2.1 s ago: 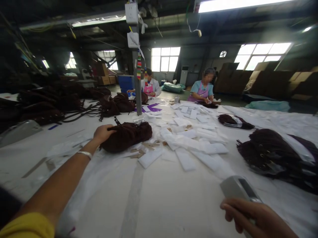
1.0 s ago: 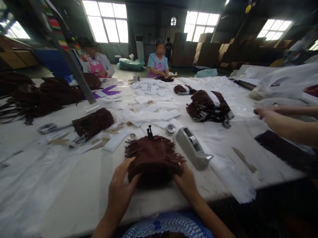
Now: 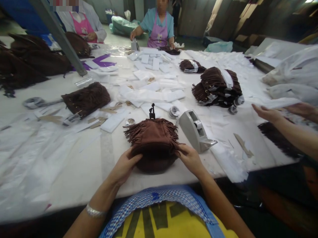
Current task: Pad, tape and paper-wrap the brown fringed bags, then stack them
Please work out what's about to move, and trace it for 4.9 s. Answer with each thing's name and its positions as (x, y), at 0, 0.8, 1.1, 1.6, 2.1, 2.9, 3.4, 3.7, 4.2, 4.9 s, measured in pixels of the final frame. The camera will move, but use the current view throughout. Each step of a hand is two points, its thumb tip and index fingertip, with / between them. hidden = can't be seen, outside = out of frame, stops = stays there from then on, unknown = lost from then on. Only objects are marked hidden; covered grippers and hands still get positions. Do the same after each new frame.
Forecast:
brown fringed bag: (153, 143) (154, 146) (154, 143) (150, 145) (149, 144) (148, 143) (147, 142) stops
left hand: (141, 155)/(142, 144) (147, 177)/(154, 166) (144, 169)/(137, 161) (134, 163)/(131, 155) (127, 165)/(125, 162) (130, 156)/(127, 150) (128, 152)/(127, 145) (128, 155)/(126, 146) (125, 164)/(118, 147) (149, 159)/(154, 157)
right hand: (175, 151)/(172, 148) (176, 152)/(174, 146) (179, 151)/(179, 145) (175, 156)/(174, 149) (177, 156)/(175, 150) (174, 153)/(173, 150) (176, 150)/(169, 144) (172, 147)/(171, 146) (176, 151)/(173, 147) (169, 151)/(163, 151)

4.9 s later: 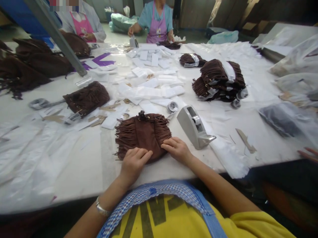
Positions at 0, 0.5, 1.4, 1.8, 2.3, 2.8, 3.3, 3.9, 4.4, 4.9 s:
brown fringed bag: (144, 137) (143, 138) (145, 148) (147, 149) (146, 149) (147, 151) stops
left hand: (146, 155)/(151, 153) (146, 166)/(152, 156) (149, 163)/(151, 152) (145, 153)/(149, 149) (146, 157)/(150, 146) (143, 127)/(151, 138) (153, 140)/(155, 147) (156, 149)/(157, 153) (154, 133)/(153, 132) (151, 128)/(150, 135)
right hand: (167, 147)/(161, 147) (175, 149)/(164, 140) (148, 152)/(142, 153) (152, 144)/(148, 141) (160, 142)/(157, 133) (154, 137)/(150, 137) (151, 133)/(153, 141) (149, 141)/(153, 149) (152, 148)/(150, 154) (164, 130)/(160, 128)

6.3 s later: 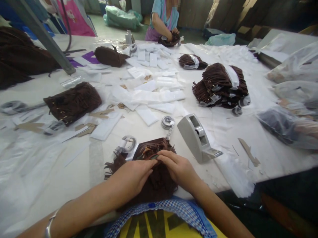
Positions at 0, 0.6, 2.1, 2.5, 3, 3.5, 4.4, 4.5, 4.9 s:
brown fringed bag: (146, 172) (145, 168) (141, 167) (143, 167) (142, 166) (140, 165) (142, 166) (142, 166) (139, 165)
left hand: (153, 170)/(161, 166) (161, 140)/(160, 144) (137, 154)/(143, 154) (134, 138)/(135, 140) (133, 145)/(135, 141) (126, 144)/(124, 148) (114, 158)/(115, 159) (111, 160)/(111, 161) (122, 165)/(129, 150)
right hand: (168, 163)/(156, 157) (173, 167)/(166, 164) (175, 173)/(165, 169) (179, 176)/(170, 170) (174, 162)/(166, 161) (165, 165)/(156, 161) (147, 160)/(146, 145) (147, 160)/(146, 146) (148, 159)/(149, 158)

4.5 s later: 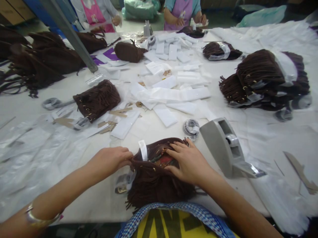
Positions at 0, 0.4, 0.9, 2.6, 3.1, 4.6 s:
brown fringed bag: (160, 173) (159, 174) (159, 173) (149, 183) (145, 184) (151, 181)
left hand: (129, 162)/(129, 162) (141, 172)/(148, 155) (143, 171)/(139, 171) unknown
right hand: (166, 167)/(165, 151) (170, 171)/(170, 168) (169, 164)/(170, 165) (165, 167)/(176, 165) (183, 137)/(180, 137) (164, 159)/(160, 152)

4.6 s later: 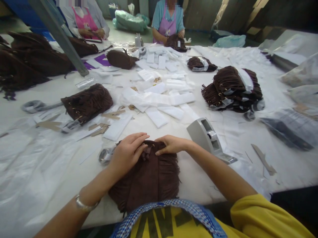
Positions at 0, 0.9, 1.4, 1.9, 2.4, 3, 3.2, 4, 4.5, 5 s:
brown fringed bag: (146, 175) (154, 165) (159, 176) (155, 169) (155, 165) (158, 165) (157, 168) (154, 162) (153, 164) (154, 178)
grey tape dispenser: (208, 139) (208, 139) (210, 141) (210, 146) stops
left hand: (145, 147)/(148, 139) (124, 190)/(137, 172) (156, 197)/(161, 185) (157, 188)/(164, 176) (160, 177)/(163, 165) (158, 196)/(168, 183) (164, 192)/(166, 181) (161, 169)/(160, 154) (166, 184)/(175, 176) (172, 189)/(172, 190)
right hand: (157, 154)/(153, 150) (183, 183)/(171, 175) (205, 168)/(194, 158) (184, 175)/(183, 165) (183, 175)/(184, 165) (204, 179)/(198, 164) (174, 181)/(169, 167) (158, 146)/(159, 135) (164, 160)/(163, 145) (171, 140)/(168, 139)

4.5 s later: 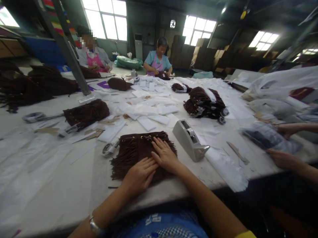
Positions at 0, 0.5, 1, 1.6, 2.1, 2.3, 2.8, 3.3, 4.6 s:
brown fringed bag: (143, 155) (144, 167) (142, 166) (142, 167) (142, 166) (144, 165) (146, 165) (146, 166) (143, 173)
small white padding sheet: hidden hidden hidden hidden (147, 121) (156, 149) (156, 161) (150, 153) (144, 163)
left hand: (154, 171)/(162, 164) (160, 177)/(160, 178) (161, 173)/(161, 175) (161, 172)/(160, 174) (137, 150)/(144, 152) (136, 140)/(148, 149) (146, 141)/(146, 143) (147, 150)/(148, 153) (145, 157)/(144, 157)
right hand: (152, 152)/(151, 141) (157, 131)/(155, 133) unknown

